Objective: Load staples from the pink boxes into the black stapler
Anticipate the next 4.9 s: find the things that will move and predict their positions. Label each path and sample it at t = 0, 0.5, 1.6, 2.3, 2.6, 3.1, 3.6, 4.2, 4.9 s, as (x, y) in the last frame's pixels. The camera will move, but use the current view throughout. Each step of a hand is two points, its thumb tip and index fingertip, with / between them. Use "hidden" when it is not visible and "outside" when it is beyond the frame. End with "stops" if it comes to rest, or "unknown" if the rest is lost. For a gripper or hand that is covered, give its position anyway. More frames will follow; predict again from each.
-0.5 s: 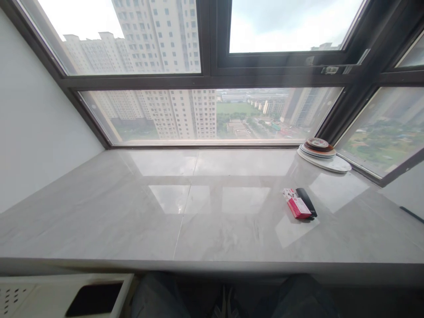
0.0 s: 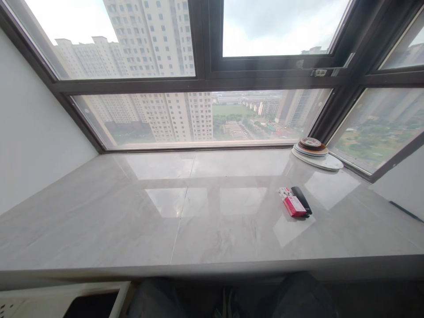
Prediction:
black stapler: (302, 200) (302, 200) (280, 201) (250, 212) (254, 216) (253, 216) (251, 215) (240, 216) (229, 217)
pink staple box: (295, 205) (295, 205) (274, 206) (215, 218) (193, 210) (164, 213) (167, 224) stops
pink staple box: hidden hidden hidden hidden (197, 213) (173, 205) stops
pink staple box: hidden hidden hidden hidden (207, 221) (207, 221) (207, 221) (219, 234) (218, 235)
small white box: (286, 193) (286, 193) (266, 193) (215, 202) (210, 198) stops

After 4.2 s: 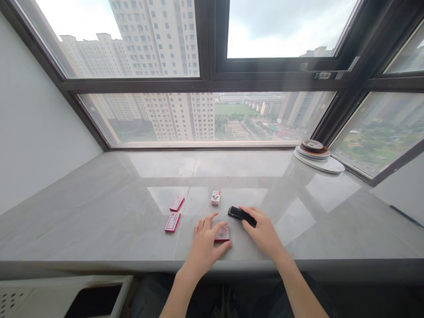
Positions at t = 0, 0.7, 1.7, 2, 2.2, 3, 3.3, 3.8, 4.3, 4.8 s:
black stapler: (242, 216) (231, 216) (232, 215) (236, 216) stops
left hand: (227, 241)/(226, 225) (214, 242)/(217, 224) (215, 241)/(218, 230) (215, 242)/(217, 230) (216, 242)/(218, 230) (215, 241)/(216, 227) (214, 240)/(215, 228) (213, 240)/(214, 232) (215, 230)/(215, 238) (221, 230)/(223, 224)
right hand: (247, 220)/(240, 208) (249, 203)/(243, 202) (240, 206)/(250, 195) (255, 205)/(253, 209) (251, 219)/(251, 230) (230, 222)/(229, 222) (217, 219)/(218, 220) (220, 235)/(219, 239) (240, 230)/(242, 240) (251, 212)/(250, 207)

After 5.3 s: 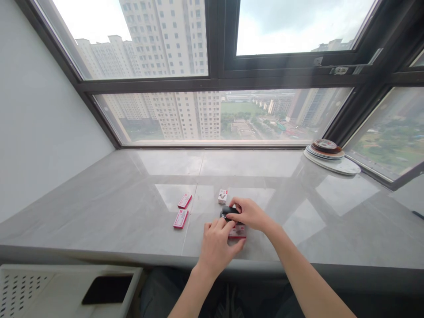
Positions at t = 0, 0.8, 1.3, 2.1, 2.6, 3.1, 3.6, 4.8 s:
black stapler: (231, 213) (243, 212) (246, 215) (185, 210) stops
pink staple box: (237, 232) (185, 215) hidden hidden (175, 215) stops
small white box: (223, 196) (223, 196) (222, 195) (177, 199) stops
left hand: (241, 237)/(238, 228) (190, 214)/(187, 204) (224, 205)/(224, 193) (179, 208)/(182, 199) (171, 206)/(175, 197) (231, 227)/(229, 208) (231, 227)/(228, 209) unknown
right hand: (229, 215)/(233, 211) (242, 211)/(243, 208) (245, 210)/(241, 211) (184, 207)/(184, 209) (205, 206)/(209, 197) (243, 227)/(243, 209) (243, 226)/(243, 209) unknown

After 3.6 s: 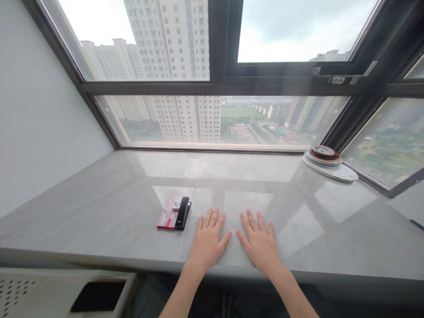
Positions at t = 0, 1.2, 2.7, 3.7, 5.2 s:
black stapler: (183, 213) (183, 213) (183, 213) (213, 208) (243, 208)
pink staple box: (172, 219) (172, 219) (172, 219) (172, 219) (228, 236)

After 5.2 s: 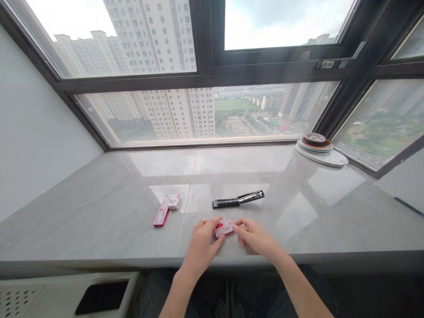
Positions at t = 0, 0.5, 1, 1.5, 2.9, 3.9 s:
black stapler: (238, 200) (238, 200) (238, 200) (238, 200) (242, 211) (226, 214)
pink staple box: (224, 229) (237, 225) (234, 227) (235, 228) (221, 232) (221, 232)
silver staple strip: hidden (234, 226) (239, 223) (240, 225) (225, 214) hidden
left hand: (221, 236)/(224, 220) (228, 232)/(230, 215) (228, 233)/(229, 215) (229, 224)/(231, 219) (221, 223)/(221, 214) (218, 221)/(219, 212)
right hand: (235, 225)/(235, 231) (246, 220)/(248, 222) (245, 220)/(243, 222) (241, 230)/(237, 224) (229, 215)/(231, 214) (229, 215)/(231, 212)

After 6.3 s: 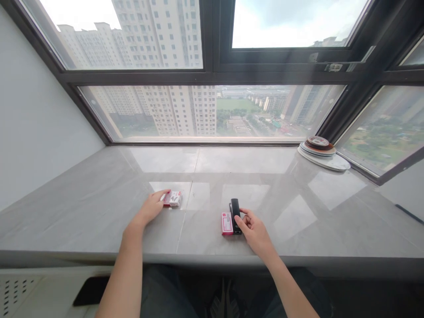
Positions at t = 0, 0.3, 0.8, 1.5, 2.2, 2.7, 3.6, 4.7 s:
black stapler: (235, 216) (232, 215) (237, 215) (239, 215) (303, 202) (310, 202) stops
pink staple box: (166, 199) (187, 230) (229, 220) (227, 220) (297, 211) (300, 209) stops
small white box: (175, 199) (175, 199) (175, 199) (226, 203) (287, 194) (290, 195) stops
left hand: (166, 201)/(170, 190) (187, 233)/(189, 219) (235, 236)/(232, 209) (221, 200)/(222, 202) (286, 194)/(279, 195) (251, 207)/(251, 201) (217, 220)/(216, 204) (217, 220)/(216, 204)
right hand: (239, 216)/(238, 211) (237, 216)/(237, 211) (241, 216)/(239, 211) (233, 234)/(231, 214) (296, 218)/(298, 212) (297, 213)/(299, 203) unknown

